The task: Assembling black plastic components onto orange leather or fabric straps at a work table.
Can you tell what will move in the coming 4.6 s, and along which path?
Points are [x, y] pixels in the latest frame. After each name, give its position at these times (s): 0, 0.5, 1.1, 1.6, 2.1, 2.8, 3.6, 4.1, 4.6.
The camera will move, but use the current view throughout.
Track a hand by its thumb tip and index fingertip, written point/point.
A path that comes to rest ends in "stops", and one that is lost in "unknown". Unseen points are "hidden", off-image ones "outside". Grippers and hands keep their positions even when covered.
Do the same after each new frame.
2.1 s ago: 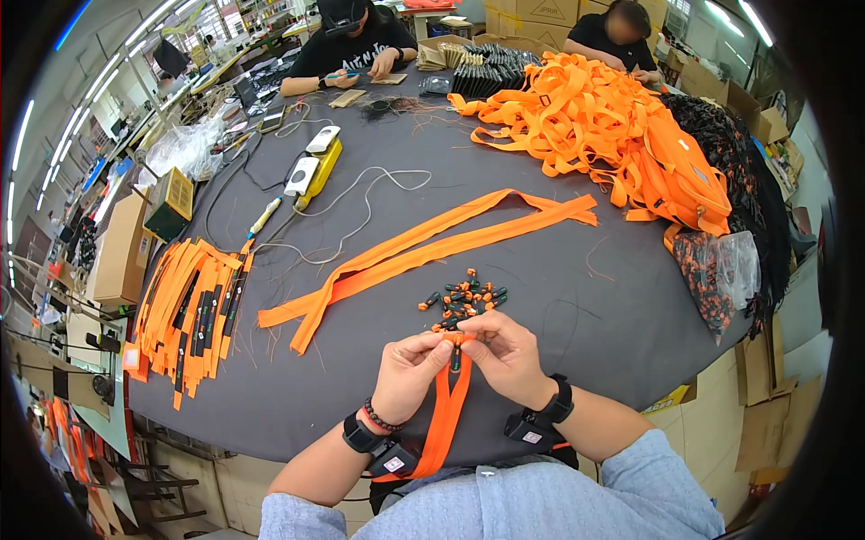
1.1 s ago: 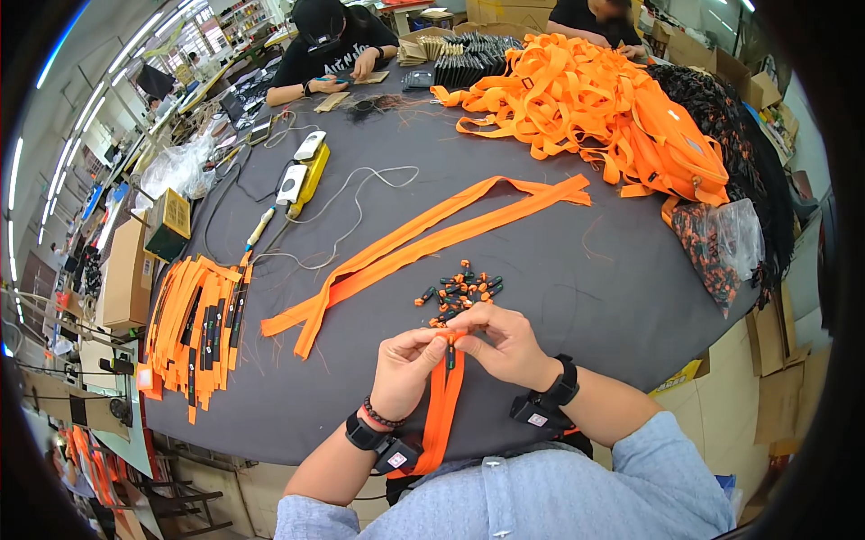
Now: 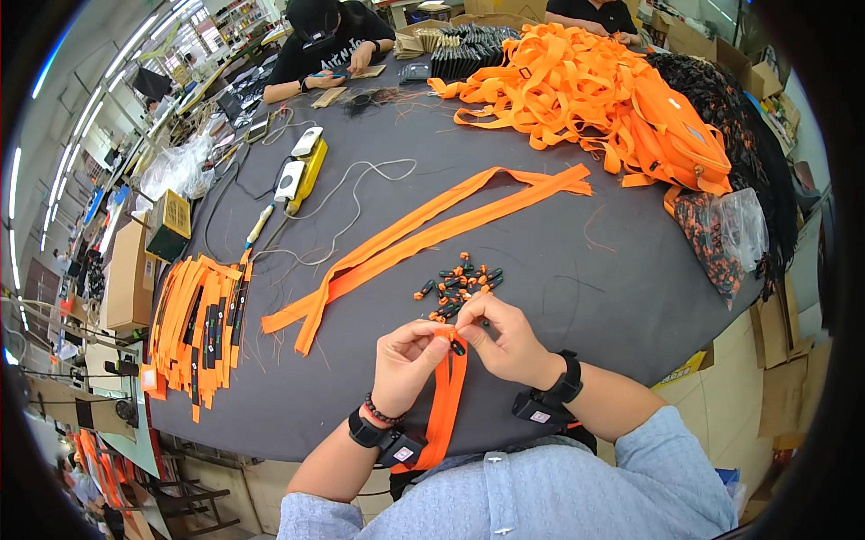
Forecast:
orange zipper tape: [439, 429] [435, 429] [430, 427] [427, 427] [433, 424] [432, 423] [457, 427] [351, 371] [366, 406]
zipper slider with black pull: [456, 344] [448, 334] [455, 344] [451, 345] [454, 344] [451, 344] [453, 382] [225, 373] [320, 474]
left hand: [445, 342]/[449, 328] [441, 342]/[444, 331] [445, 342]/[453, 331] [442, 339]/[450, 331] [442, 338]/[450, 329] [441, 337]/[445, 328] [451, 356]/[464, 353] [207, 381]/[206, 360] [219, 474]/[212, 472]
right hand: [460, 331]/[464, 326] [454, 338]/[444, 322] [461, 335]/[454, 326] [460, 339]/[450, 323] [461, 331]/[453, 324] [460, 332]/[460, 325] [521, 241]/[515, 256] [486, 371]/[481, 376] [489, 316]/[492, 303]

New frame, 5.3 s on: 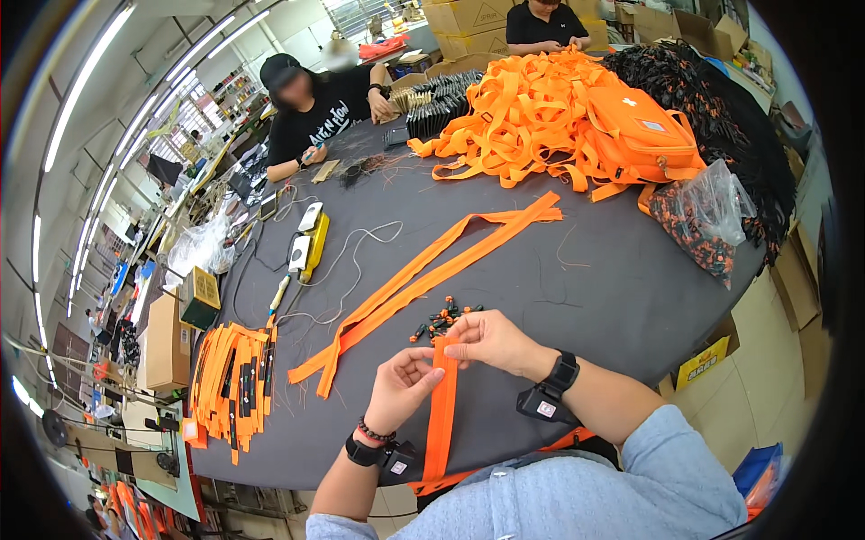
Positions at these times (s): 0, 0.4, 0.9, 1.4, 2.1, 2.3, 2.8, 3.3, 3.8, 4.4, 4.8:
zipper slider with black pull: hidden hidden hidden [481, 322] [447, 355] stops
left hand: [437, 369]/[435, 356] [436, 370]/[437, 373] [423, 358]/[432, 359] [435, 367]/[436, 360] stops
right hand: [448, 356]/[446, 345] [447, 376]/[447, 371] [451, 362]/[452, 358] [486, 328]/[476, 325] [450, 359]/[448, 350] stops

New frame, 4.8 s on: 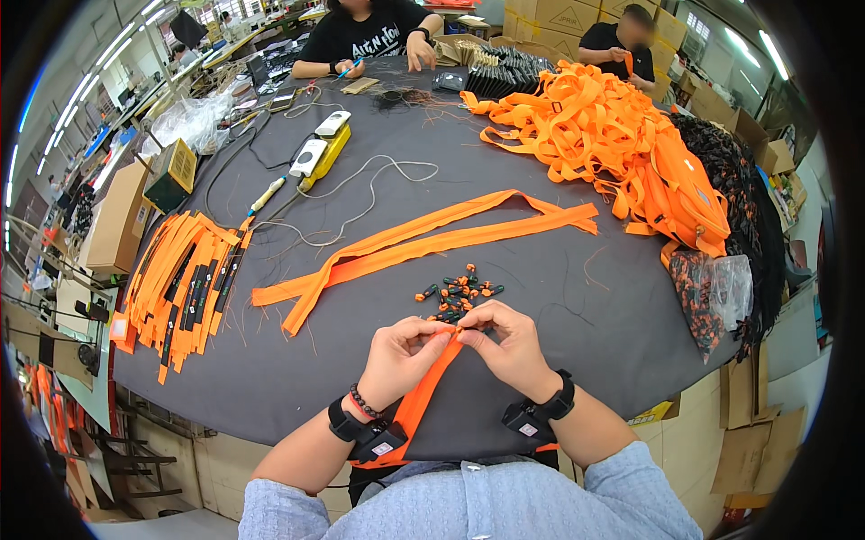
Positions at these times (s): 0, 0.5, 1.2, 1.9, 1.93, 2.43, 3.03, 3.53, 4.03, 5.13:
orange zipper tape: [409, 416] [410, 416] [408, 415] [418, 420] stops
zipper slider with black pull: [458, 328] [457, 333] [452, 328] [417, 328] [414, 328] [441, 346] [446, 353] stops
left hand: [443, 339]/[449, 329] [444, 341]/[451, 330] [437, 335]/[440, 324] [415, 323]/[426, 315] [410, 321]/[422, 314] [429, 337]/[443, 328] [437, 344]/[447, 336] [437, 344]/[445, 332] [437, 342]/[447, 330] [440, 348]/[452, 337]
right hand: [462, 337]/[464, 324] [462, 340]/[462, 328] [464, 340]/[468, 328] [483, 311]/[474, 313] [491, 305]/[483, 307] [463, 349]/[459, 344] [463, 347]/[462, 340] [460, 345]/[456, 328] stops

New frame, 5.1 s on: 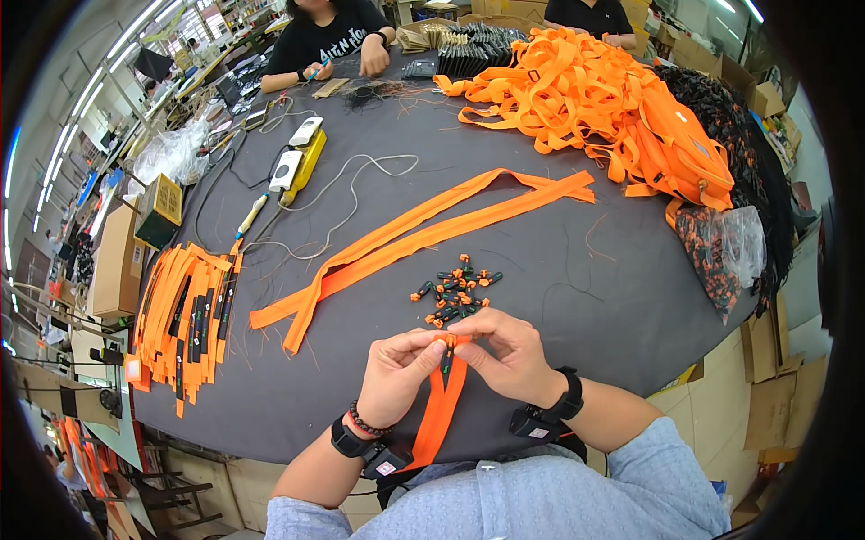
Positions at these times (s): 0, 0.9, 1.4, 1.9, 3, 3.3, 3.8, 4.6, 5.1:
orange zipper tape: [431, 429] [432, 434] [437, 432] [430, 431] [453, 402] [447, 405] [503, 455] [444, 483] [427, 480]
zipper slider with black pull: hidden hidden hidden hidden hidden hidden [346, 486] [428, 490] [445, 481]
zipper slider with black pull: [447, 356] [454, 353] [465, 361] [457, 352] [486, 379] [483, 373] [544, 465] hidden hidden
left hand: [439, 349]/[450, 337] [434, 343]/[445, 333] [443, 353]/[453, 343] [433, 344]/[441, 335] [466, 364]/[477, 364] [468, 360]/[479, 359] [373, 496]/[377, 486] [423, 497]/[417, 487] [401, 485]/[397, 473]
right hand: [460, 349]/[453, 331] [457, 342]/[452, 328] [458, 346]/[455, 339] [461, 343]/[459, 333] [561, 229]/[552, 229] [545, 229]/[551, 217] [665, 369]/[671, 357] [456, 494]/[444, 481] [469, 478]/[460, 465]

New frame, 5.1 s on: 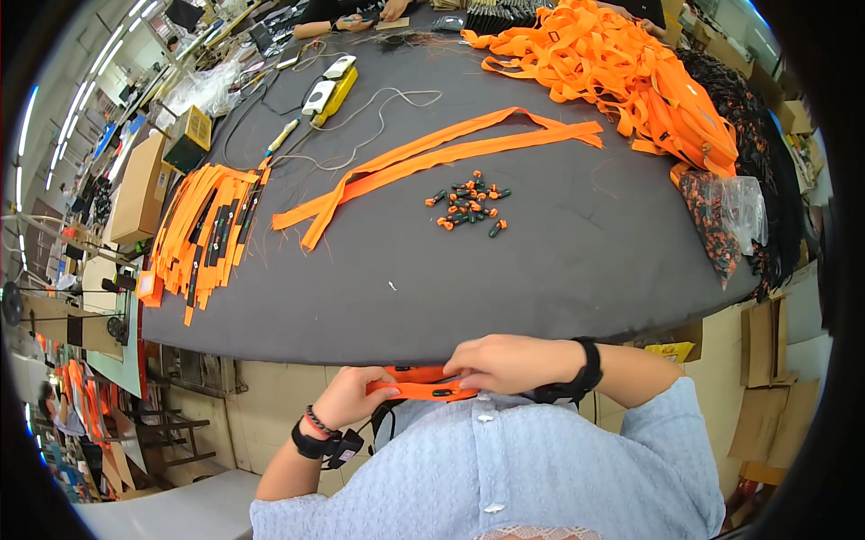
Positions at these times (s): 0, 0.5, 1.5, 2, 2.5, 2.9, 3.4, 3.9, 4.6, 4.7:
orange zipper tape: [423, 391] [562, 352] stops
orange zipper tape: [415, 144] [415, 144] [403, 276] [400, 351] [420, 333] [442, 343] [434, 346] [427, 338] stops
left hand: [396, 397]/[394, 384] [338, 255]/[329, 239] [284, 381]/[277, 386] [324, 352]/[337, 344] [436, 214]/[443, 211] [453, 231]/[455, 234] [442, 224]/[449, 238] [453, 230]/[457, 228] stops
right hand: [465, 386]/[458, 373] [580, 201]/[566, 200] [534, 162]/[510, 165] [457, 230]/[435, 239] [459, 226]/[457, 233] [462, 243]/[463, 239] [460, 249]/[462, 247] [489, 206]/[497, 201] [505, 209]/[504, 199] [504, 200]/[502, 190]

